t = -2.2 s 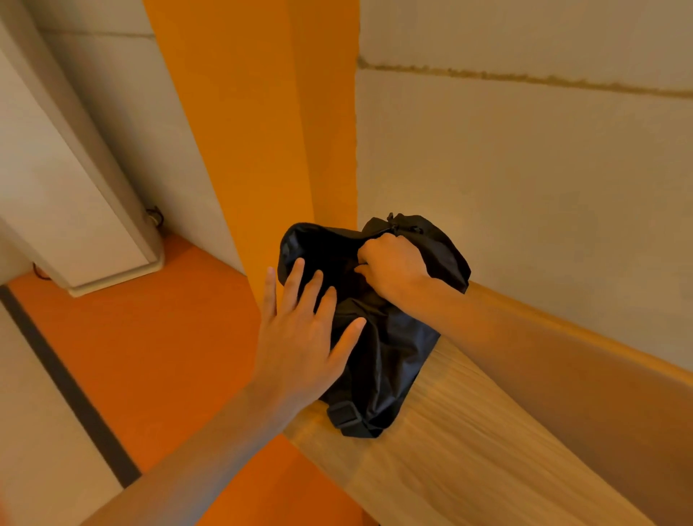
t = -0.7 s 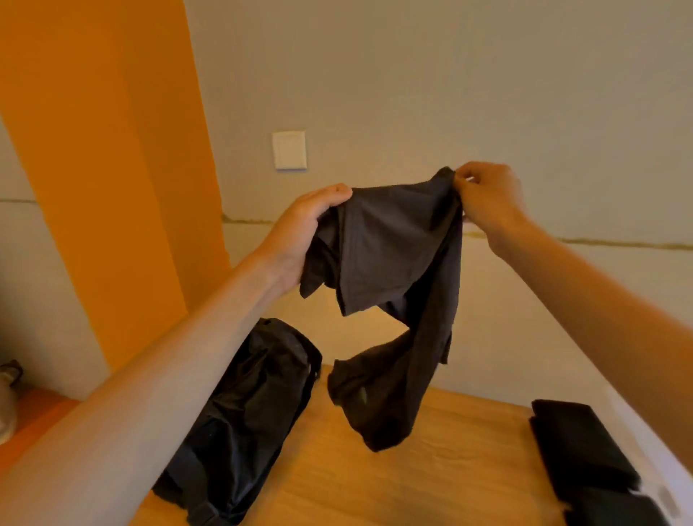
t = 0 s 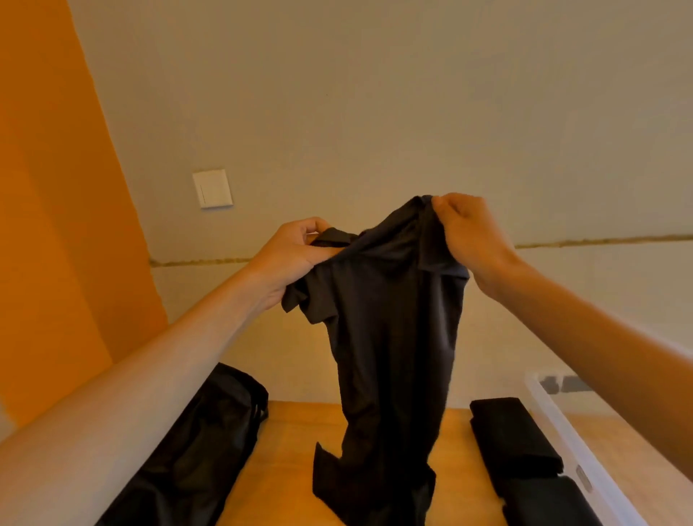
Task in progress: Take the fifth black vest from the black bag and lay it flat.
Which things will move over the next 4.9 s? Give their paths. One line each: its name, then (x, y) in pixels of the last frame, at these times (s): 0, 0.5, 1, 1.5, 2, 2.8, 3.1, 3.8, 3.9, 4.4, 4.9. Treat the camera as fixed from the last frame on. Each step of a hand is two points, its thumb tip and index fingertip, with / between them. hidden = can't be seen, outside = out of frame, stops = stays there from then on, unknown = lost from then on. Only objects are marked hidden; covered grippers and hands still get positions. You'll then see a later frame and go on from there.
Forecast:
black sleeveless vest: (392, 352) (402, 334) (355, 280) (362, 227) (389, 242) (373, 325) (364, 326) (386, 329) (388, 330) (379, 353) (368, 336)
left hand: (352, 244)/(341, 244) (304, 222)/(299, 232) (250, 141)/(252, 135) (247, 99)/(219, 117) (245, 151)/(220, 163) (333, 157)/(346, 154) (314, 170)/(331, 169) (306, 237)/(301, 218) (309, 244)/(312, 216) (285, 270)/(260, 269) (257, 248)/(270, 254)
right hand: (436, 197)/(438, 228) (419, 178)/(414, 190) (438, 108)/(447, 125) (469, 50)/(465, 57) (482, 73)/(475, 78) (360, 155)/(375, 122) (354, 256)/(357, 250) (410, 229)/(434, 242) (415, 238)/(436, 248) (451, 278)/(468, 273) (441, 269)/(435, 269)

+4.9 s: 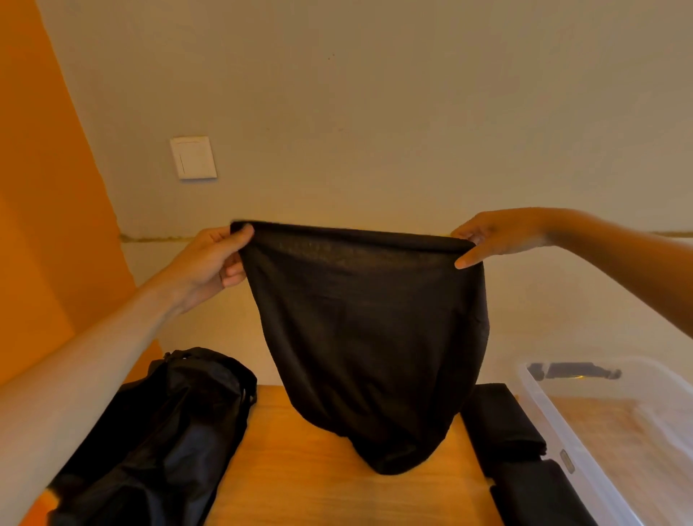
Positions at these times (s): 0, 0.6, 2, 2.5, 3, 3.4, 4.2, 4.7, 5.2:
black sleeveless vest: (374, 331) (388, 397) outside outside (356, 483) (345, 281) hidden hidden hidden
left hand: (256, 233)/(268, 240) (253, 348)/(251, 349) outside outside (220, 396)/(224, 405) (179, 200)/(179, 197) unknown
right hand: (450, 263)/(441, 260) (470, 339)/(465, 345) outside outside (458, 376)/(461, 377) (503, 180)/(502, 180) unknown

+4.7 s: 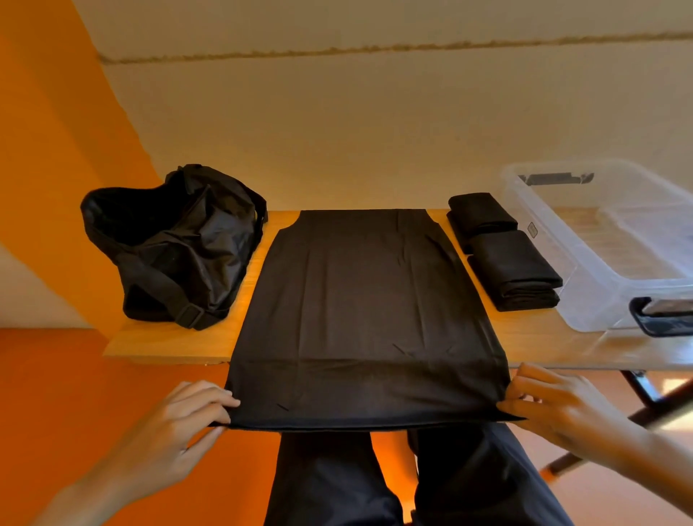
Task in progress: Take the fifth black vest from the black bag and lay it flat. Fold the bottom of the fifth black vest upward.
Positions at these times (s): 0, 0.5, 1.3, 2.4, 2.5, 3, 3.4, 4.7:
black sleeveless vest: hidden hidden (374, 298) (355, 296) (357, 296) (355, 289) (356, 292) (356, 317)

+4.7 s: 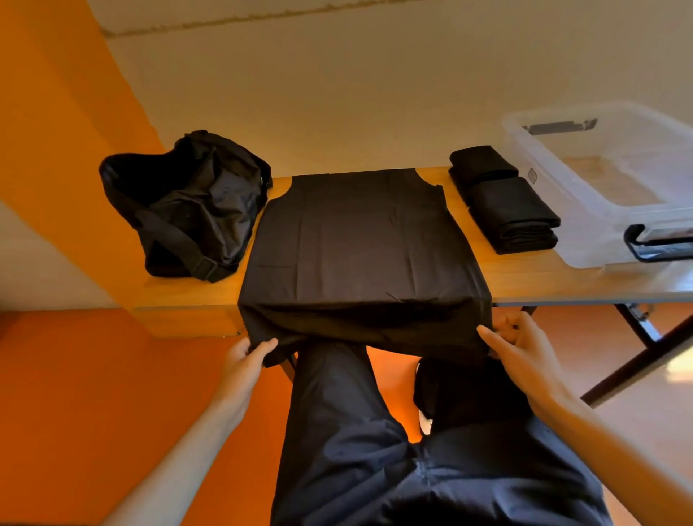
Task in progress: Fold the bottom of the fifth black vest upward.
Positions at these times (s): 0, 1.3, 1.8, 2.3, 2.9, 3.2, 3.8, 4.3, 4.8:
black sleeveless vest: (361, 266) (362, 284) (360, 276) (360, 272) (362, 222) (362, 216) (362, 224) (358, 212) (364, 229)
left hand: (276, 340)/(277, 332) (230, 396)/(250, 367) (230, 358)/(237, 345) (233, 329)/(242, 333) (250, 185)/(248, 201) (263, 173)/(259, 188) (273, 181)/(265, 177) (339, 208)/(322, 190) (333, 259)/(313, 239)
right hand: (482, 326)/(490, 325) (512, 376)/(494, 348) (529, 324)/(514, 311) (523, 296)/(508, 294) (457, 170)/(460, 180) (450, 165)/(455, 177) (437, 165)/(445, 173) (385, 195)/(395, 182) (389, 243)/(404, 219)

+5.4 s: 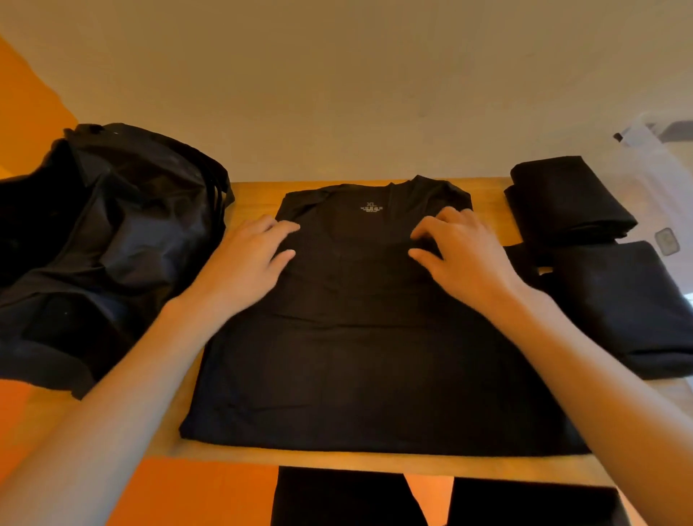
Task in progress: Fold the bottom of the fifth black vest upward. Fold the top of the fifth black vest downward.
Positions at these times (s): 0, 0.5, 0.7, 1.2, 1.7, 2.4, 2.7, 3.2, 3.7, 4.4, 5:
black sleeveless vest: (379, 325) (378, 328) (378, 330) (377, 330) (379, 326) (376, 326) (378, 328) (381, 319) (384, 316) (381, 319) (371, 314)
left hand: (291, 250)/(295, 226) (278, 238)/(272, 245) (278, 238)/(270, 239) (294, 307)/(263, 256) (320, 193)/(319, 180) (317, 155)/(288, 183) (307, 158)/(303, 165) (315, 183)/(315, 182) (313, 168)/(309, 174) (345, 251)/(313, 208) (290, 236)/(287, 222)
right hand: (412, 249)/(414, 231) (407, 240)/(407, 238) (404, 241)/(406, 237) (425, 265)/(447, 222) (429, 182)/(449, 171) (433, 168)/(434, 169) (411, 169)/(410, 155) (307, 228)/(322, 227) (323, 230)/(330, 209) (427, 198)/(455, 174) (396, 235)/(408, 198)

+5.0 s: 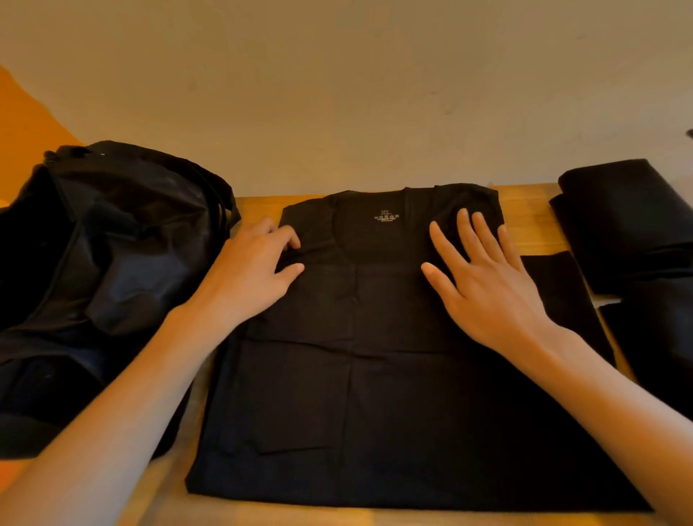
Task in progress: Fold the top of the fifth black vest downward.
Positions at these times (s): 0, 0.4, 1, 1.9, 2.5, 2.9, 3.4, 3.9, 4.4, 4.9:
black sleeveless vest: (401, 352) (402, 353) (402, 351) (409, 373) (409, 373) (404, 365) (405, 353) (405, 356) (411, 364) (407, 365)
left hand: (304, 262)/(300, 245) (289, 248)/(284, 232) (313, 185)/(311, 190) (308, 369)/(268, 307) (343, 392)/(308, 340) (330, 197)/(328, 196) (328, 241)/(287, 222) (352, 296)/(319, 246) (351, 299)/(322, 247) (359, 306)/(327, 251)
right hand: (427, 261)/(439, 215) (428, 262)/(439, 214) (424, 265)/(435, 217) (465, 279)/(485, 230) (465, 324)/(485, 261) (432, 183)/(441, 196) (332, 190)/(361, 210) (336, 193)/(337, 206) (330, 193)/(333, 191) (310, 192)/(312, 185)

